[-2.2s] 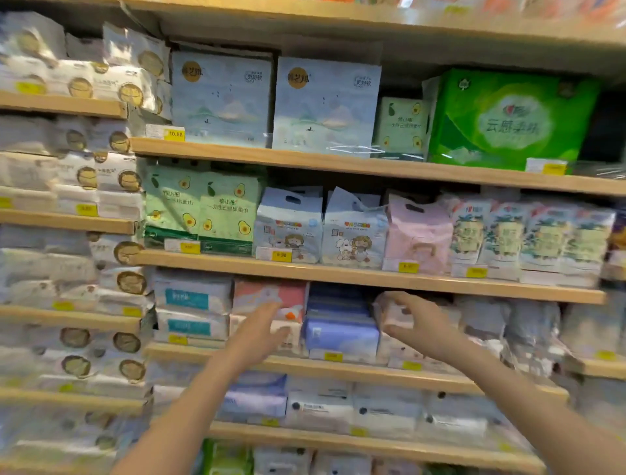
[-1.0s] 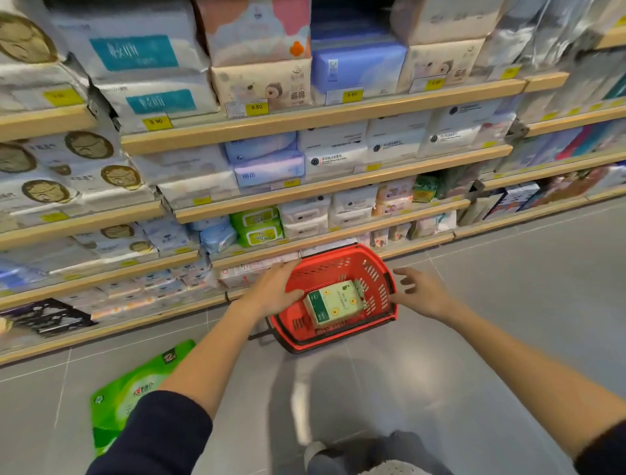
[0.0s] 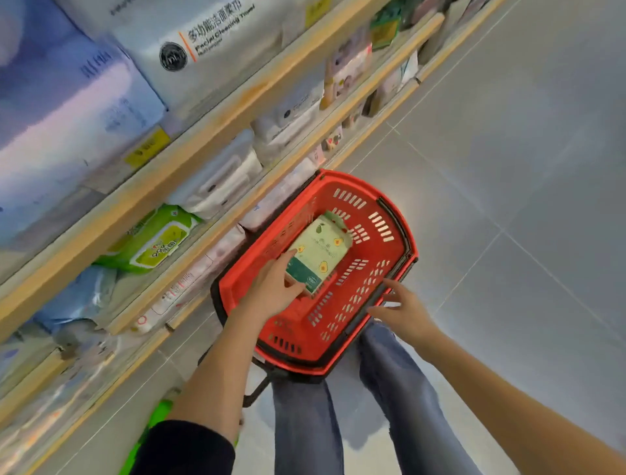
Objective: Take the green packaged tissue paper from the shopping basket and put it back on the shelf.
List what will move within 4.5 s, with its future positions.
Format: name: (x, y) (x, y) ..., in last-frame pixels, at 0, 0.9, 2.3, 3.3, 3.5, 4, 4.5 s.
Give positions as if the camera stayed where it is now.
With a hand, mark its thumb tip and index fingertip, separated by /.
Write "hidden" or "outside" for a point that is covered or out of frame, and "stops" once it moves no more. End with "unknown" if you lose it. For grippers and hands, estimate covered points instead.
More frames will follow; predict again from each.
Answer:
small light-green avocado-print tissue pack: (318, 253) (319, 250) (372, 206) hidden hidden hidden hidden
left hand: (303, 282)/(296, 245) (304, 266)/(299, 240) (340, 241)/(344, 174) unknown
right hand: (365, 308)/(376, 281) (316, 267)/(338, 248) (350, 248)/(412, 200) unknown

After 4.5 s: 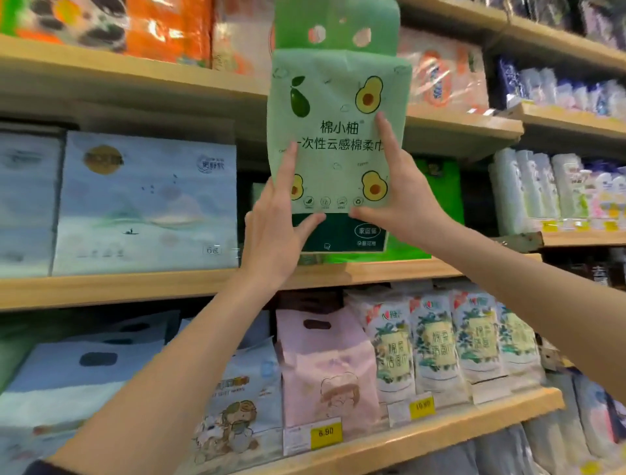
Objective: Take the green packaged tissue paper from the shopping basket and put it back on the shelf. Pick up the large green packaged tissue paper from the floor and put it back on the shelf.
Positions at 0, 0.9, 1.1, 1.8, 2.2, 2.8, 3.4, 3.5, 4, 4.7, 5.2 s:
small light-green avocado-print tissue pack: (337, 137) (305, 191) (298, 197) (290, 209) (292, 209) (307, 216) (307, 216) (307, 216) hidden hidden hidden
left hand: (325, 214)/(291, 138) (293, 238)/(274, 167) (289, 239)/(269, 169) (281, 242)/(262, 182) (282, 243)/(261, 188) (212, 263)/(205, 242) unknown
right hand: (350, 210)/(378, 110) (306, 236)/(324, 168) (305, 237)/(315, 170) (305, 241)/(303, 182) (303, 239)/(310, 191) (299, 259)/(298, 229) unknown

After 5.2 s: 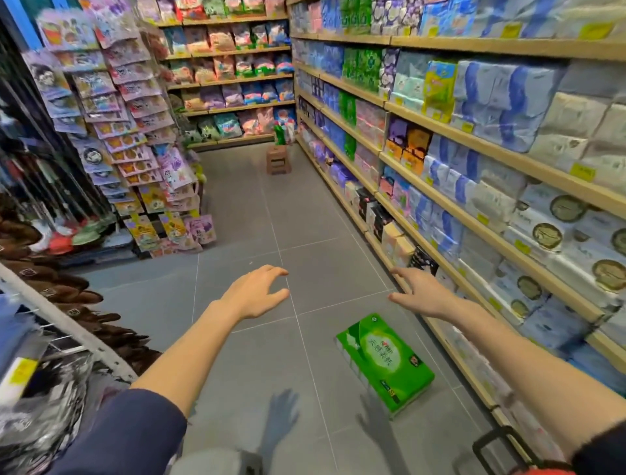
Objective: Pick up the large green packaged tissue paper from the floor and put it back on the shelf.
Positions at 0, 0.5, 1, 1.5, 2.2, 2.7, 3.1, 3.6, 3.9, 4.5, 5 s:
large bright-green tissue multipack: (384, 361) (384, 361) (384, 361) (384, 361) (384, 361) (381, 357) (381, 356) (395, 324) (415, 285) (454, 182) (475, 81)
left hand: (287, 289)/(288, 271) (335, 246)/(337, 235) (348, 234)/(355, 232) (368, 264)/(374, 260) (356, 331)/(364, 322) (360, 339)/(369, 323) (359, 339)/(371, 321) (370, 306)/(385, 289) (386, 269)/(401, 249) (417, 172)/(434, 136) (430, 95)/(449, 34)
right hand: (387, 293)/(389, 268) (413, 266)/(422, 251) (399, 276)/(417, 272) (413, 305)/(429, 305) (397, 376)/(411, 375) (390, 382)/(416, 377) (390, 380)/(417, 373) (406, 351)/(433, 340) (429, 314)/(459, 294) (453, 209)/(513, 194) (481, 144)/(513, 44)

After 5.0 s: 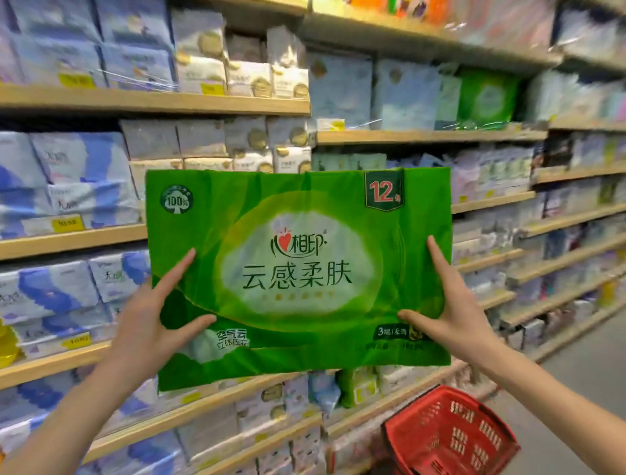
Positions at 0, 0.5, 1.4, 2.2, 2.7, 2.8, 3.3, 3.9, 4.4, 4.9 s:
large bright-green tissue multipack: (301, 274) (531, 181) outside outside (616, 127) (601, 125) (575, 93) (547, 78) (529, 96) (531, 96)
left hand: (217, 320)/(200, 244) (417, 236)/(396, 165) (613, 183)/(611, 137) (617, 155)/(617, 126) (573, 146)/(582, 120) (564, 143)/(572, 116) (543, 112)/(552, 86) (517, 96)/(528, 72) (502, 113)/(509, 87) (500, 112)/(508, 86)
right hand: (396, 311)/(434, 233) outside outside outside outside (619, 147)/outside (574, 118)/(605, 92) (542, 100)/(572, 78) (531, 117)/(556, 93) (543, 103)/(566, 81)

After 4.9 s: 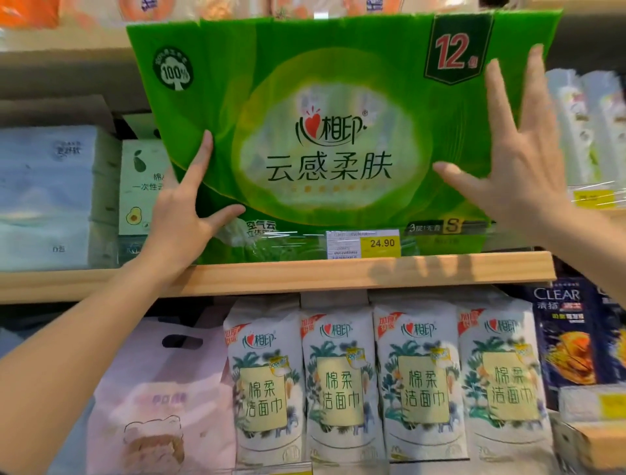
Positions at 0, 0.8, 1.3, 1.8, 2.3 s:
large bright-green tissue multipack: (337, 142) (343, 145) (342, 148) (344, 148) (343, 172)
left hand: (246, 205)/(202, 126) (287, 85)/outside (286, 96)/(241, 20) (289, 96)/(240, 16) (277, 129)/(245, 78)
right hand: (433, 157)/(493, 60) (389, 97)/(443, 10) (386, 87)/(439, 26) (385, 92)/(424, 30) (372, 128)/(395, 79)

